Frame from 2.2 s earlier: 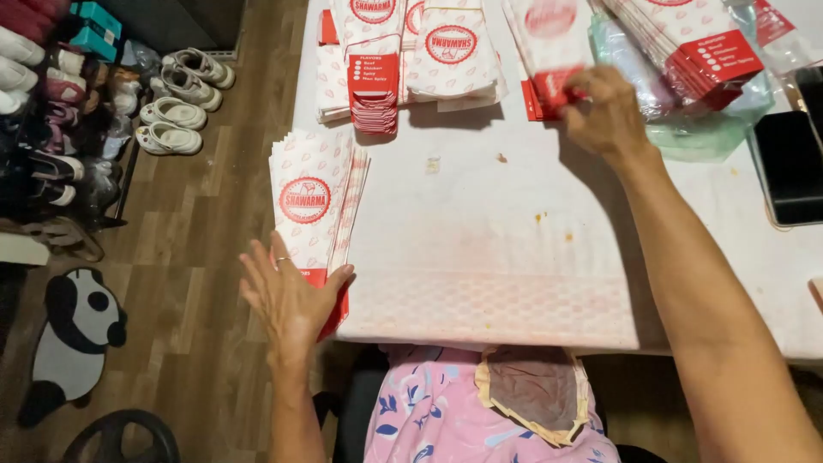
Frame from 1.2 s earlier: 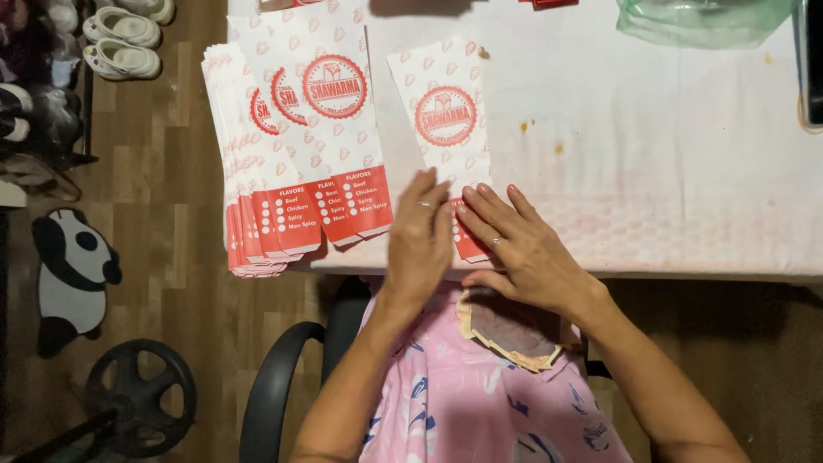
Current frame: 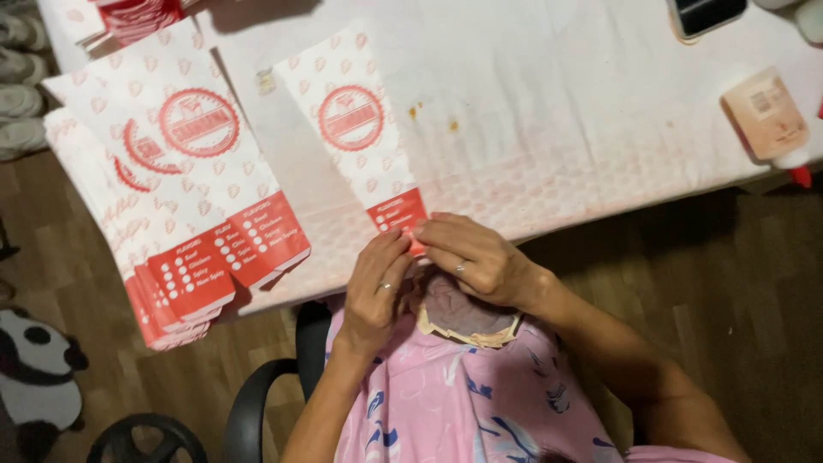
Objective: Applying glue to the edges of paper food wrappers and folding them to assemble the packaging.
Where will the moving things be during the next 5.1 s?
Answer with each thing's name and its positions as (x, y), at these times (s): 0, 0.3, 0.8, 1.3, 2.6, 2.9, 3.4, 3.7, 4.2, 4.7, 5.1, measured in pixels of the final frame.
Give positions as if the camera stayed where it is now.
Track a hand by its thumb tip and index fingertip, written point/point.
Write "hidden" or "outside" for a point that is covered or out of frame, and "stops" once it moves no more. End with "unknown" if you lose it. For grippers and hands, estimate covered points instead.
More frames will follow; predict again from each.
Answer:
red and white shawarma wrapper: (360, 141) (356, 145) (363, 139) (363, 141) (376, 141) (388, 140) (604, 94) (631, 73) (655, 75) stops
red and white shawarma wrapper: (216, 152) (216, 152) (216, 152) (216, 152) (284, 143) (322, 139) (450, 133) (533, 112) (555, 108) (554, 101) (551, 101)
left hand: (421, 276)/(413, 255) (413, 268)/(415, 255) (414, 258)/(409, 255) (407, 249)/(406, 243) (327, 213)/(303, 181) (376, 211)/(360, 173) (482, 218)/(472, 177) (548, 201)/(543, 160) (561, 239)/(555, 226) (557, 231)/(550, 224) (553, 217)/(544, 220)
right hand: (442, 272)/(423, 252) (440, 261)/(424, 249) (424, 248)/(427, 244) (430, 241)/(433, 238) (415, 210)/(426, 178) (404, 191)/(434, 167) (608, 142)/(632, 121) (637, 114)/(673, 71) (574, 230)/(577, 227) (576, 219)/(571, 218) (567, 210)/(572, 210)

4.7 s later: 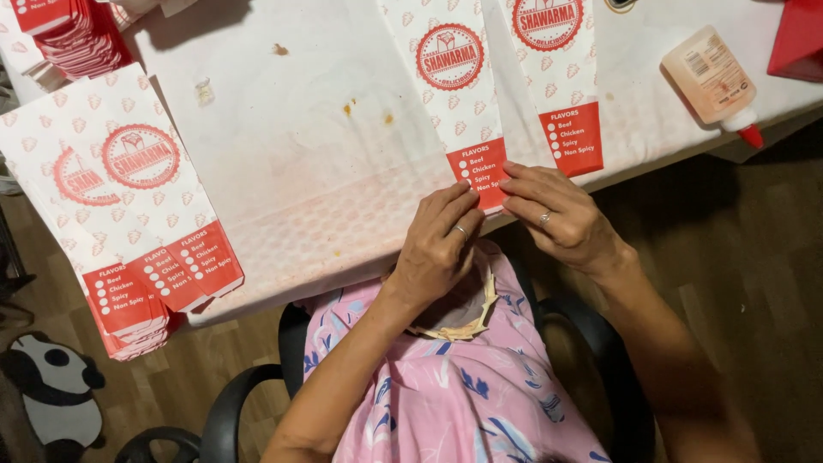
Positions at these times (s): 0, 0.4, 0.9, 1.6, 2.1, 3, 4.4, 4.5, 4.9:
red and white shawarma wrapper: (553, 49) (553, 49) (553, 49) (568, 61) (544, 56) (562, 61) stops
red and white shawarma wrapper: (458, 87) (459, 89) (462, 86) (501, 75) (490, 77) stops
red and white shawarma wrapper: (147, 186) (147, 186) (147, 186) (147, 186) (147, 186) (314, 131) (371, 115) stops
left hand: (487, 220)/(482, 213) (486, 206)/(480, 209) (479, 206)/(482, 183) (520, 190)/(526, 159) (524, 199)/(523, 165) (323, 176)/(287, 149) (409, 231)/(405, 230) (408, 229)/(405, 229) (398, 232)/(402, 214)
right hand: (504, 206)/(502, 205) (500, 197)/(504, 197) (517, 196)/(513, 188) (557, 161)/(588, 126) (564, 166)/(579, 146) (467, 188)/(464, 178) (417, 225)/(426, 225) (418, 221)/(427, 222) (431, 219)/(426, 218)

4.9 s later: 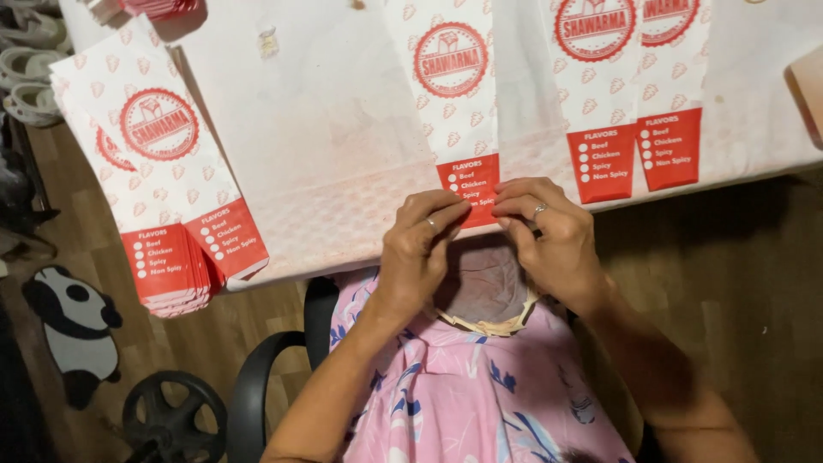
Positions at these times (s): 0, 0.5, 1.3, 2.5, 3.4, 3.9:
red and white shawarma wrapper: (597, 64) (605, 60) (608, 62) (578, 69) stops
red and white shawarma wrapper: (457, 93) (475, 87) (532, 76) (518, 80) stops
red and white shawarma wrapper: (176, 152) (176, 152) (176, 152) (350, 141) (408, 109) (411, 109)
left hand: (459, 222)/(467, 204) (512, 214)/(520, 183) (551, 206)/(575, 169) (406, 179)/(398, 165) (449, 253)/(442, 238) (439, 233)/(433, 232)
right hand: (497, 214)/(494, 212) (589, 200)/(597, 175) (609, 194)/(602, 182) (466, 228)/(470, 209) (446, 243)/(443, 232) (447, 229)/(455, 228)

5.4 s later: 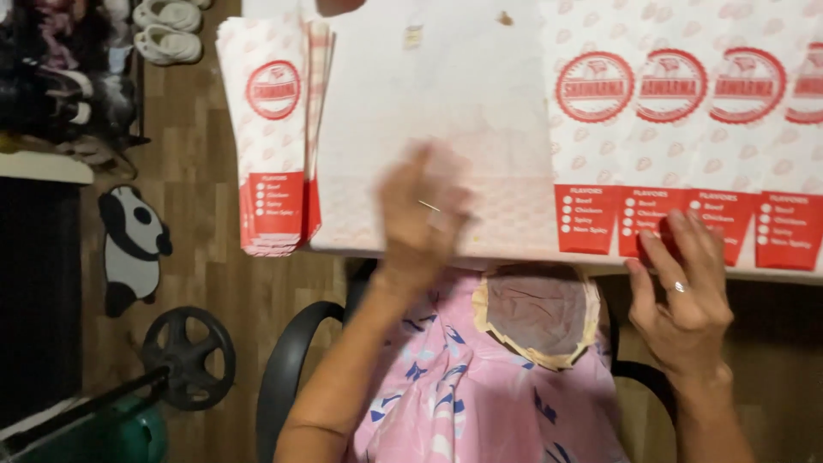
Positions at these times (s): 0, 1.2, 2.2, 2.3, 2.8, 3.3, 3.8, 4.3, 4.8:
red and white shawarma wrapper: (274, 122) (533, 125) (538, 121) (538, 121) (530, 126) stops
red and white shawarma wrapper: hidden (288, 123) (288, 123) (288, 123) (288, 123) (285, 126) (313, 116) (423, 122) (428, 121)
left hand: (467, 201)/(462, 189) (556, 169)/(526, 169) (532, 258)/(531, 247) (532, 255)/(531, 245) (410, 201)/(421, 189) (280, 165)/(286, 192) (340, 154)/(320, 176) (446, 145)/(426, 166) (394, 134)/(389, 129)
right hand: (640, 255)/(647, 235) (612, 242)/(615, 223) (545, 255)/(545, 248) (548, 251)/(548, 245) (552, 243)/(545, 242) (550, 246)/(544, 241) (543, 248)/(544, 246) (536, 244)/(524, 230) (427, 156)/(462, 122)

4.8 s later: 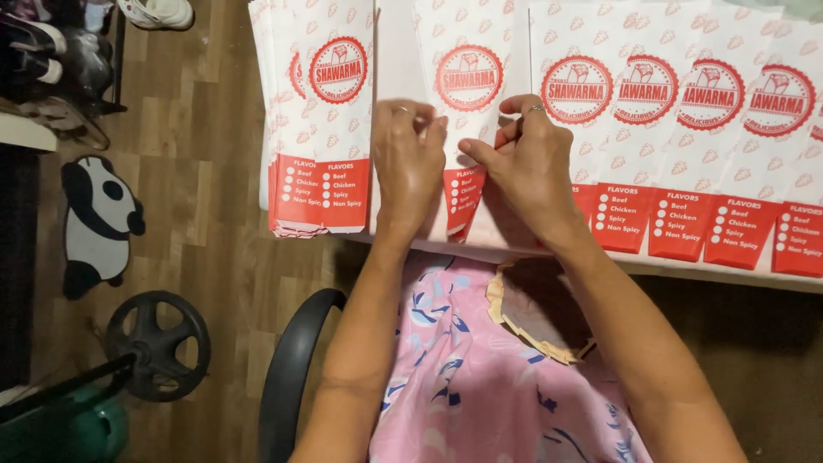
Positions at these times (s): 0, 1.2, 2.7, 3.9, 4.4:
red and white shawarma wrapper: (467, 109) (641, 48) (531, 105) (526, 115) (573, 124)
left hand: (437, 120)/(430, 114) (438, 105)/(403, 132) (504, 177)/(505, 161) (503, 228)/(504, 225) (458, 239)/(452, 220)
right hand: (466, 144)/(504, 113) (685, 51)/(720, 8) (543, 170)/(549, 159) (524, 232)/(529, 231) (528, 232)/(517, 221)

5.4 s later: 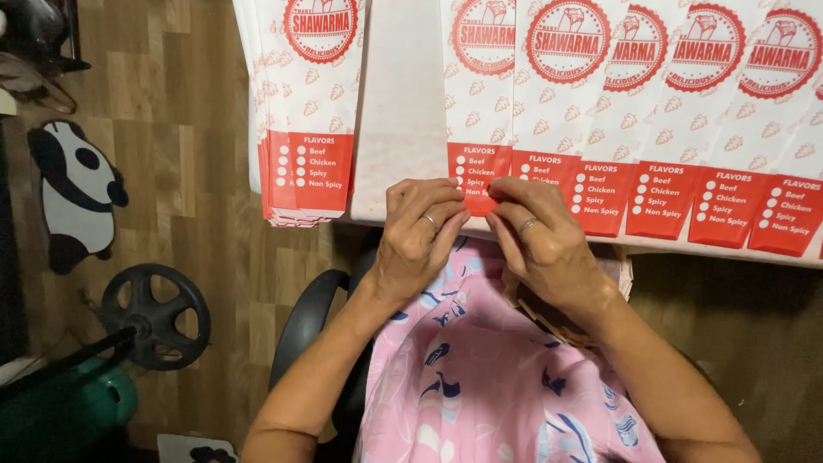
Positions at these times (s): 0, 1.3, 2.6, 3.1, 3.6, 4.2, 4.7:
red and white shawarma wrapper: (481, 77) (500, 78) stops
red and white shawarma wrapper: (320, 71) (394, 57) (426, 74) (426, 80) (441, 79) (535, 86) (553, 78)
left hand: (470, 210)/(466, 208) (411, 155)/(387, 147) (419, 220)/(416, 195) (413, 214)/(414, 206) (422, 205)/(416, 196) (479, 220)/(513, 217) outside
right hand: (490, 210)/(494, 208) (496, 208)/(496, 203) (423, 221)/(425, 204) (427, 218)/(434, 212) (439, 206)/(444, 207) outside outside

